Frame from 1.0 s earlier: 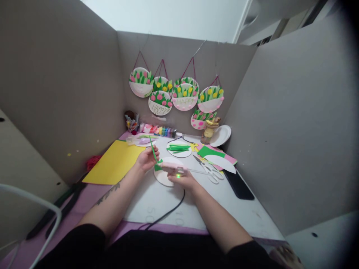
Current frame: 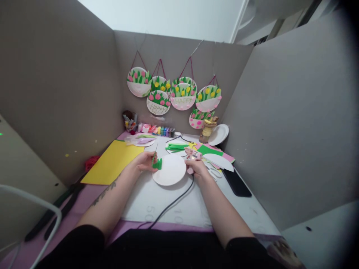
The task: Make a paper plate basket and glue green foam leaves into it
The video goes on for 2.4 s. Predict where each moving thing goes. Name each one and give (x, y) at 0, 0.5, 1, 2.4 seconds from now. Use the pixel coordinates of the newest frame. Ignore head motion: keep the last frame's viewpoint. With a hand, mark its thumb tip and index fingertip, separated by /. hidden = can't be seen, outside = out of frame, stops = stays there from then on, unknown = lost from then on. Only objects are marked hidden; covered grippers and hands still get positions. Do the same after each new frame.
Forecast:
pink hot glue gun: (193, 155) (201, 151) (193, 154) (188, 156)
green foam leaf: (154, 155) (148, 143) (154, 143) (156, 143)
white paper plate basket with green leaves: (169, 170) (174, 153) (171, 154) (170, 154)
left hand: (157, 155)/(156, 155) (149, 140)/(148, 144) (156, 144)/(156, 146) (162, 149)/(162, 151)
right hand: (184, 162)/(188, 159) (191, 155)/(194, 153) (187, 157)/(189, 155) (184, 159)/(185, 157)

